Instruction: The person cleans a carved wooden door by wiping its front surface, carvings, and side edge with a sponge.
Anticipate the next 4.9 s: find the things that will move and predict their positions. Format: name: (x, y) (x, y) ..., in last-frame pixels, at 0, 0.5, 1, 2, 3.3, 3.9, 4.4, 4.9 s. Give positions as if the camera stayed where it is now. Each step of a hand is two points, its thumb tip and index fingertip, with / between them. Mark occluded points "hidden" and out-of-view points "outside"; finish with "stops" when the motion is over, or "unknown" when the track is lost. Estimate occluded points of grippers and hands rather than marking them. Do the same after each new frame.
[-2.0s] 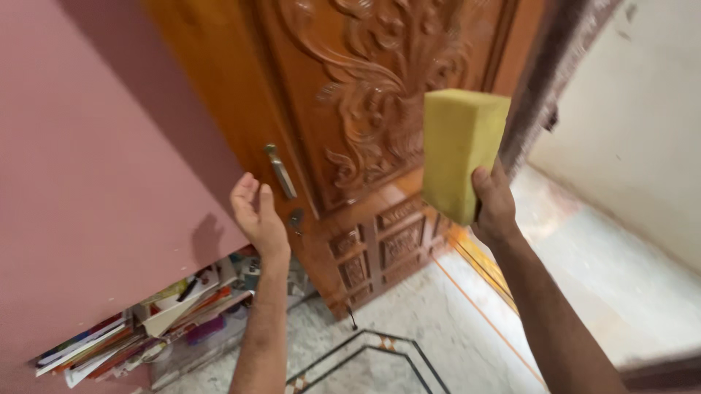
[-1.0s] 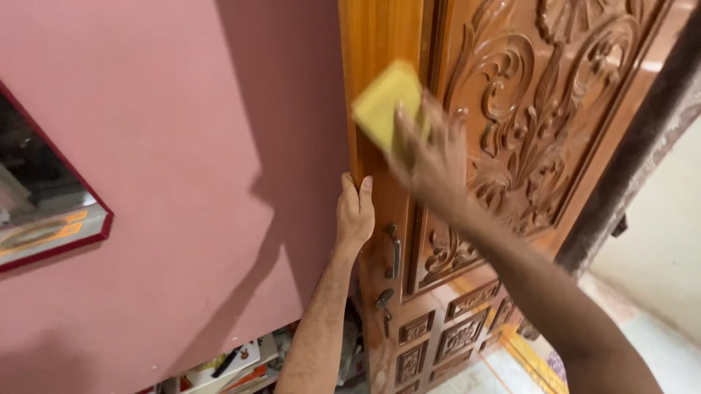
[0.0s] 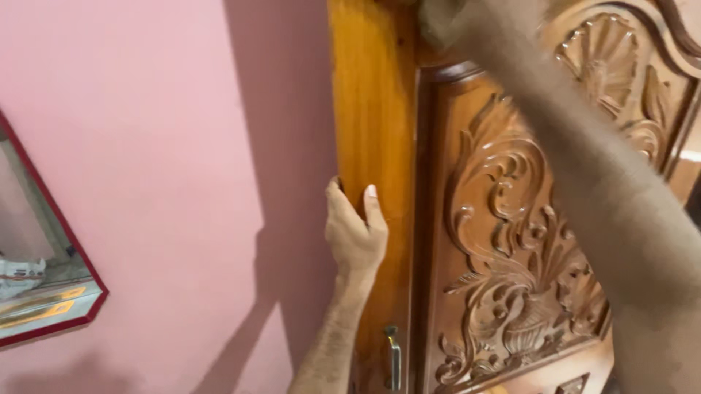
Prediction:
yellow sponge: hidden hidden hidden (442, 98) (509, 137) (501, 107) (558, 68) (514, 114)
right hand: (413, 47)/outside (392, 82)/(383, 44) unknown

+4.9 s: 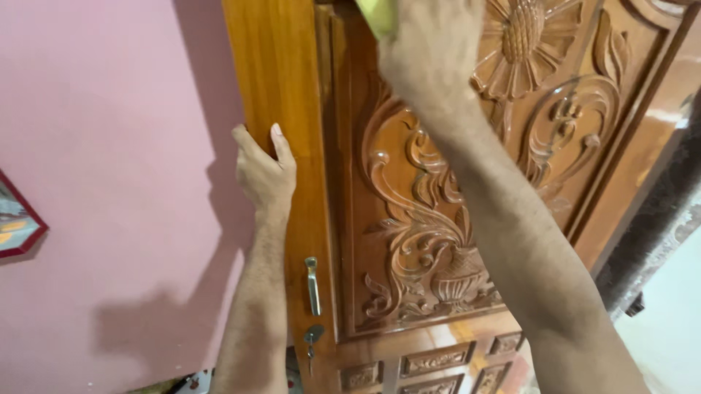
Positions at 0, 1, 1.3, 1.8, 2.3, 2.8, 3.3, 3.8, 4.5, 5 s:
yellow sponge: (401, 59) (326, 140) (372, 117) (356, 28) outside outside outside outside outside outside
left hand: (274, 130)/(245, 125) (278, 132)/(249, 122) (298, 149)/(254, 120) (349, 148)/(327, 114) (347, 90)/(336, 50) outside outside outside outside outside

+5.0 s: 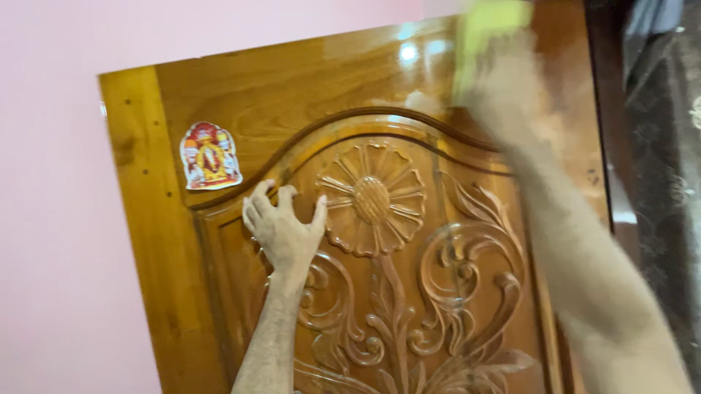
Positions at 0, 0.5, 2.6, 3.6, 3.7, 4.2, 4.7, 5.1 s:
yellow sponge: (487, 42) (473, 41) (562, 49) (380, 193) (364, 232) (371, 263) (378, 296) (384, 328)
left hand: (325, 200)/(296, 192) (333, 199)/(301, 191) (444, 183)/(406, 146) (386, 314)/(362, 274) (337, 332)/(310, 297) outside/(257, 369) outside/(257, 371) outside/(261, 389)
right hand: (455, 69)/(465, 40) (467, 46)/(476, 38) (585, 37)/(587, 31) (392, 222)/(382, 195) (383, 257)/(368, 231) unknown

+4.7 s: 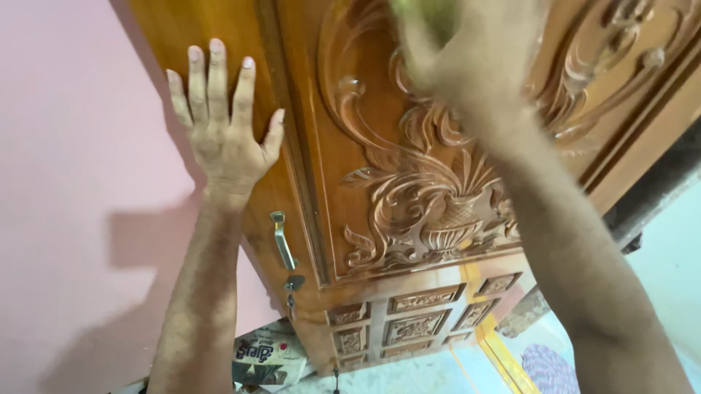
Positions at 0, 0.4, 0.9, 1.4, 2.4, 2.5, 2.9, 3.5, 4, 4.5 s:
yellow sponge: outside (465, 36) (423, 18) outside outside (356, 54) (334, 187) (360, 80) (405, 71) (456, 158)
left hand: (279, 109)/(249, 57) (283, 120)/(262, 84) (279, 116)/(272, 98) (273, 115)/(270, 100) (265, 119)/(265, 106) (261, 118)/(263, 105) (241, 127)/(245, 104) (256, 132)/(260, 115) (257, 130)/(266, 121) (254, 126)/(264, 117)

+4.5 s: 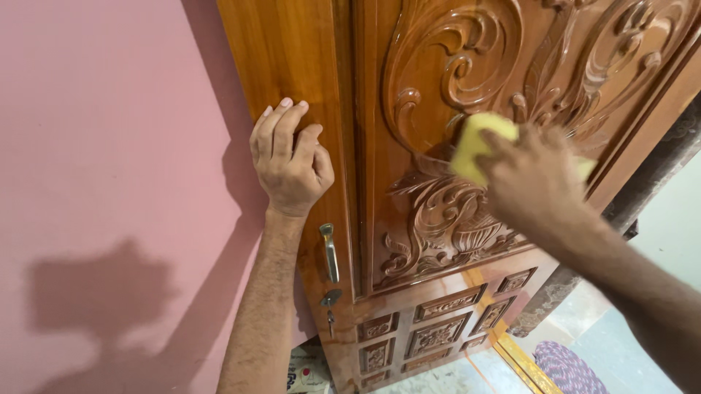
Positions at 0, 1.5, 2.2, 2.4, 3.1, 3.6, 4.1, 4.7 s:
yellow sponge: (498, 153) (434, 114) (504, 36) (523, 26) (578, 71) (620, 35) outside outside
left hand: (307, 137)/(316, 128) (375, 328)/(379, 321) (404, 120)/(408, 100) (395, 47)/(412, 10) (383, 56)/(409, 16) (382, 43)/(405, 12) (393, 47)/(411, 19) (411, 23)/outside
right hand: (490, 173)/(476, 149) (443, 155)/(433, 117) (490, 89)/(499, 36) (506, 89)/(525, 32) (541, 103)/(578, 56) (602, 60)/(661, 4) (525, 41)/outside outside

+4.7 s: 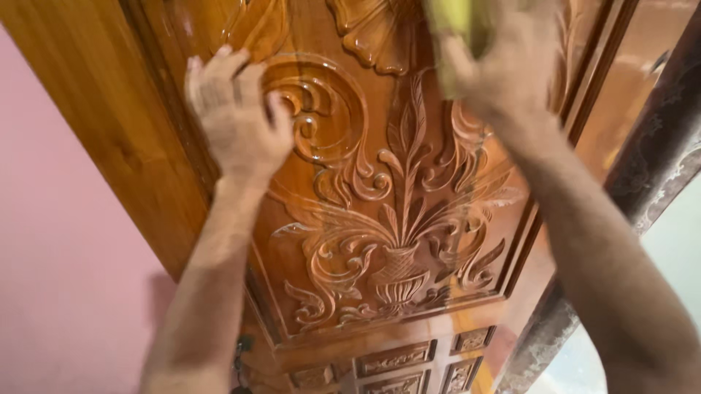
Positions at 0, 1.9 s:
yellow sponge: (460, 33) (477, 16)
left hand: (273, 94)/(261, 68) (302, 115)/(289, 78)

